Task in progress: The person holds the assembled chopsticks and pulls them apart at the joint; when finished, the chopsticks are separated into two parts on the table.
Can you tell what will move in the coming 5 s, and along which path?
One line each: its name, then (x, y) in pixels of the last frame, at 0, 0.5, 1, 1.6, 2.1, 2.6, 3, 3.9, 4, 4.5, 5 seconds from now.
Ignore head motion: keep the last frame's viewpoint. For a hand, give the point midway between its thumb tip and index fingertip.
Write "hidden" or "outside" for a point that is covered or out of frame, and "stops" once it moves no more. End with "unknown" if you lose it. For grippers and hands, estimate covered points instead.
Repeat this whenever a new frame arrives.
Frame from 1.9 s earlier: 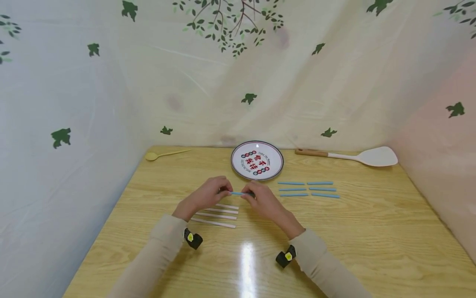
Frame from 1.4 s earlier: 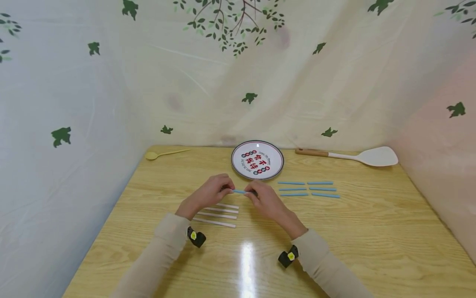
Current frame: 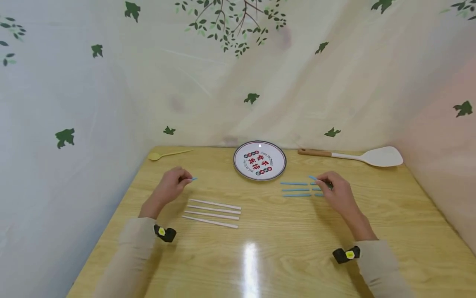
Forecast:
blue chopstick tip half: (184, 180) (241, 195) (284, 201) (295, 201) (298, 200) stops
blue chopstick handle half: (322, 181) (341, 191) (339, 199) (335, 202) stops
left hand: (193, 181) (250, 194) (289, 198) (300, 200) (303, 200) (303, 199) (302, 195) (198, 192) (197, 194) (202, 201) (204, 197)
right hand: (316, 181) (332, 189) (334, 198) (329, 202) (329, 201) (331, 201) (325, 195) (261, 197) (253, 199) (237, 208) (238, 203)

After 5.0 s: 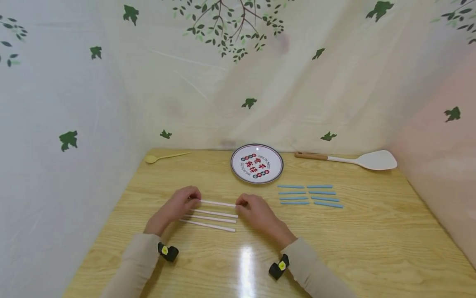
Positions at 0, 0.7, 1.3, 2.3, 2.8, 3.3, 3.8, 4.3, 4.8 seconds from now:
white chopstick tip half: (203, 201) (216, 198) (220, 197) (179, 189) (217, 199) (275, 209) (296, 211) (299, 209) (300, 209)
white chopstick handle half: (228, 204) (241, 199) (244, 199) (305, 194) (327, 202) (336, 214) stops
left hand: (202, 201) (225, 199) (230, 198) (191, 189) (227, 198) (281, 208) (301, 208) stops
right hand: (236, 207) (233, 200) (239, 200) (298, 195) (320, 201) (332, 211) stops

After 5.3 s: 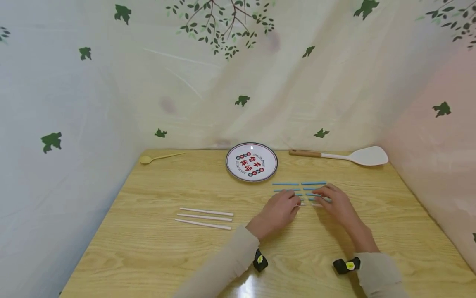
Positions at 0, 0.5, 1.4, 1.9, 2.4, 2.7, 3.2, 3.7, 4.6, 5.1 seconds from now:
white chopstick tip half: (193, 210) (193, 210) (193, 210) (195, 209) (206, 204) (211, 203) (217, 199) (220, 198) (223, 196) (226, 195)
white chopstick handle half: (220, 213) (220, 213) (220, 213) (220, 212) (230, 205) (236, 203) (241, 201) (245, 199) (248, 198) (251, 197)
left hand: (299, 206) (255, 203) (197, 208) (199, 208) (214, 205) (221, 204) (226, 201) (229, 199) (233, 196) (235, 195)
right hand: (315, 196) (288, 188) (228, 207) (224, 212) (225, 206) (228, 204) (235, 201) (239, 200) (245, 198) (247, 197)

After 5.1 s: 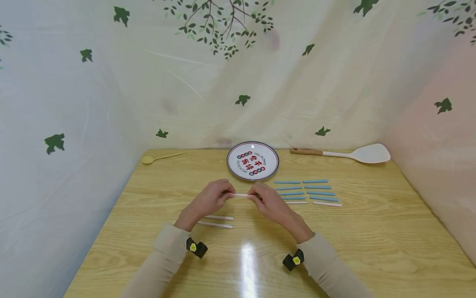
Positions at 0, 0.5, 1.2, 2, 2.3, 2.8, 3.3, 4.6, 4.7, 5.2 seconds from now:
white chopstick tip half: (228, 195) (169, 179) (233, 192) (287, 209) stops
white chopstick handle half: (252, 196) (308, 186) (333, 202) (332, 212) stops
left hand: (236, 195) (180, 177) (241, 191) (294, 208) (296, 208) (298, 207) (293, 206) (195, 210) (195, 212) (200, 214)
right hand: (248, 197) (302, 187) (330, 202) (330, 211) (329, 211) (330, 211) (324, 202) (238, 208) (233, 210) (225, 218)

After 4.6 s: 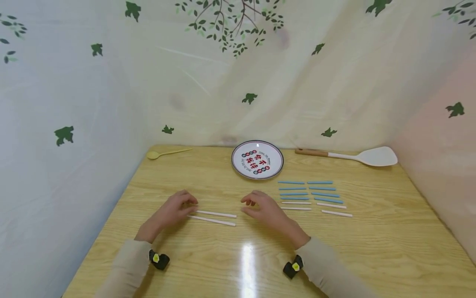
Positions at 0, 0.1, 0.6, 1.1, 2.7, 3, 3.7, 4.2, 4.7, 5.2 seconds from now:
white chopstick tip half: (199, 212) (199, 212) (198, 210) (204, 204) hidden (203, 188) (270, 208) (296, 216) (299, 216) (301, 215)
white chopstick handle half: (223, 214) (223, 214) (223, 215) (229, 206) (299, 188) (309, 193) (344, 215) (342, 224) stops
left hand: (199, 207) (199, 208) (204, 211) (209, 205) unknown
right hand: (243, 206) (237, 208) (229, 216) (234, 207) (288, 188) (304, 193) (341, 214) (337, 223) stops

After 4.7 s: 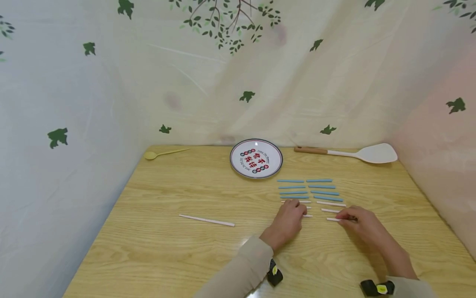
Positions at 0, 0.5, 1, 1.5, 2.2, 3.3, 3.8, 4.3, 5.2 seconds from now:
white chopstick tip half: (193, 218) (193, 218) (193, 218) (193, 218) (193, 218) (200, 218) (211, 207) (226, 202) (233, 203)
white chopstick handle half: (221, 223) (221, 223) (221, 223) (221, 223) (221, 223) (226, 222) (237, 208) (252, 202) (259, 205)
left hand: (303, 213) (304, 213) (299, 209) (247, 204) (196, 209) (206, 218) (220, 209) (235, 203) (243, 204)
right hand: (337, 220) (338, 219) (335, 215) (303, 203) (250, 207) (227, 222) (234, 208) (244, 203) (254, 205)

